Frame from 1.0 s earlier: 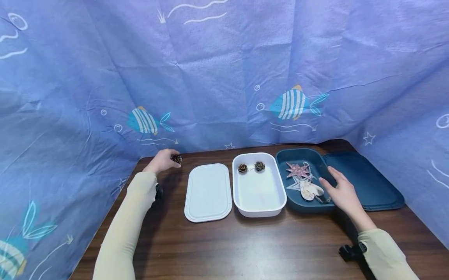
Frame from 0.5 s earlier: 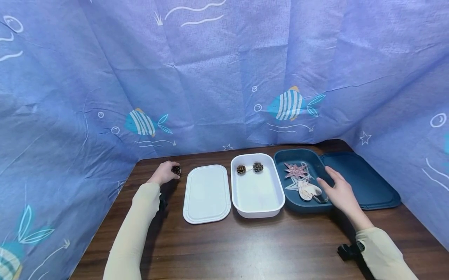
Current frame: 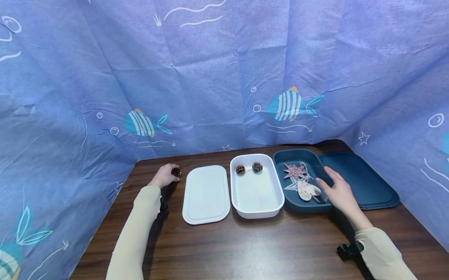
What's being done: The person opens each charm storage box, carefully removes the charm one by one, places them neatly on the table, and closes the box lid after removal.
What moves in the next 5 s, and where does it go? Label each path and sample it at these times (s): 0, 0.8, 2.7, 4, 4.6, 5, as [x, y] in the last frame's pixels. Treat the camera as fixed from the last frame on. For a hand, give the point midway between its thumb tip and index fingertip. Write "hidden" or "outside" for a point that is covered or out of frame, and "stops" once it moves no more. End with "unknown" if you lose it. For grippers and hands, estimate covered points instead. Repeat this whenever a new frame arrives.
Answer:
left hand: [178, 174] [177, 172] [228, 140] [263, 167] [259, 169] [258, 175]

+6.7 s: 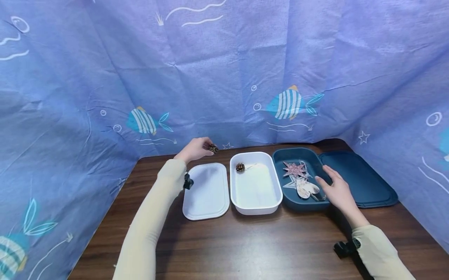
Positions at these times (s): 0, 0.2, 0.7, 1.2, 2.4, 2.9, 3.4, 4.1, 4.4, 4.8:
brown pine cone: [213, 149] [200, 149] [174, 157] [173, 173] [176, 182] [178, 178] [179, 177] [176, 182] stops
left hand: [213, 149] [199, 149] [173, 158] [172, 175] [173, 183] [173, 179] [177, 178] [172, 182] stops

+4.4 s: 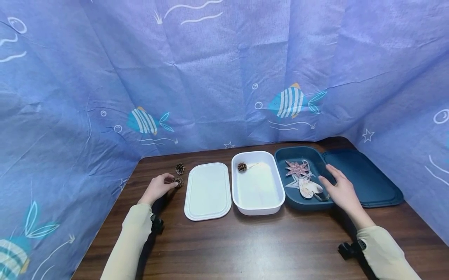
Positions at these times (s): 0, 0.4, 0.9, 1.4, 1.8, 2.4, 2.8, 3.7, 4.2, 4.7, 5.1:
brown pine cone: [242, 167] [242, 167] [242, 167] [242, 167] [242, 167] [242, 167] [242, 167] [243, 171] [243, 175] [245, 177] [248, 180]
left hand: [174, 182] [176, 182] [176, 178] [185, 169] [208, 156] [242, 155] [250, 161] [249, 170] [251, 174] [251, 180] [253, 179]

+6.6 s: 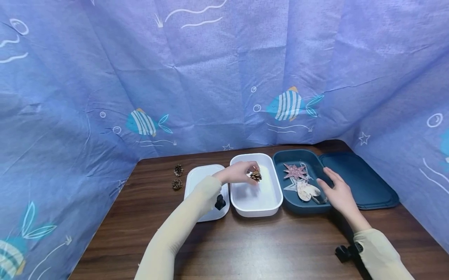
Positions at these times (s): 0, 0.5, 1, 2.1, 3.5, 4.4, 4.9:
brown pine cone: [255, 177] [241, 170] [201, 177] [171, 208] [175, 201] stops
left hand: [259, 181] [246, 172] [205, 178] [173, 210] [174, 203] stops

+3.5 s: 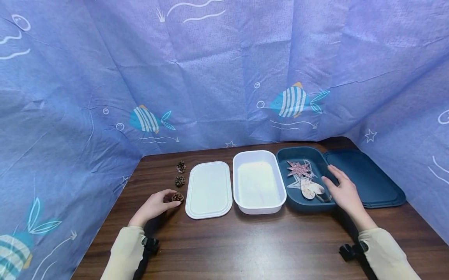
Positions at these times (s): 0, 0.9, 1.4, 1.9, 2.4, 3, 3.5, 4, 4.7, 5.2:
left hand: [177, 200] [177, 198] [175, 199] [171, 189] [181, 168] [224, 146] [259, 141] [292, 136] [322, 150] [308, 161]

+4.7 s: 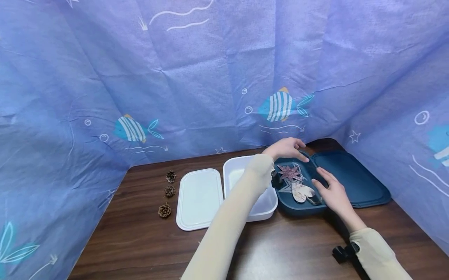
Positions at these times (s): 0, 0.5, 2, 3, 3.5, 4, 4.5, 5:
pink glitter star charm: [288, 173] [288, 173] [299, 173] [299, 174] [298, 171] [298, 164] [290, 159] [278, 161]
left hand: [309, 153] [297, 164] [299, 181] [295, 180] [294, 173] [294, 164] [287, 158] [277, 158]

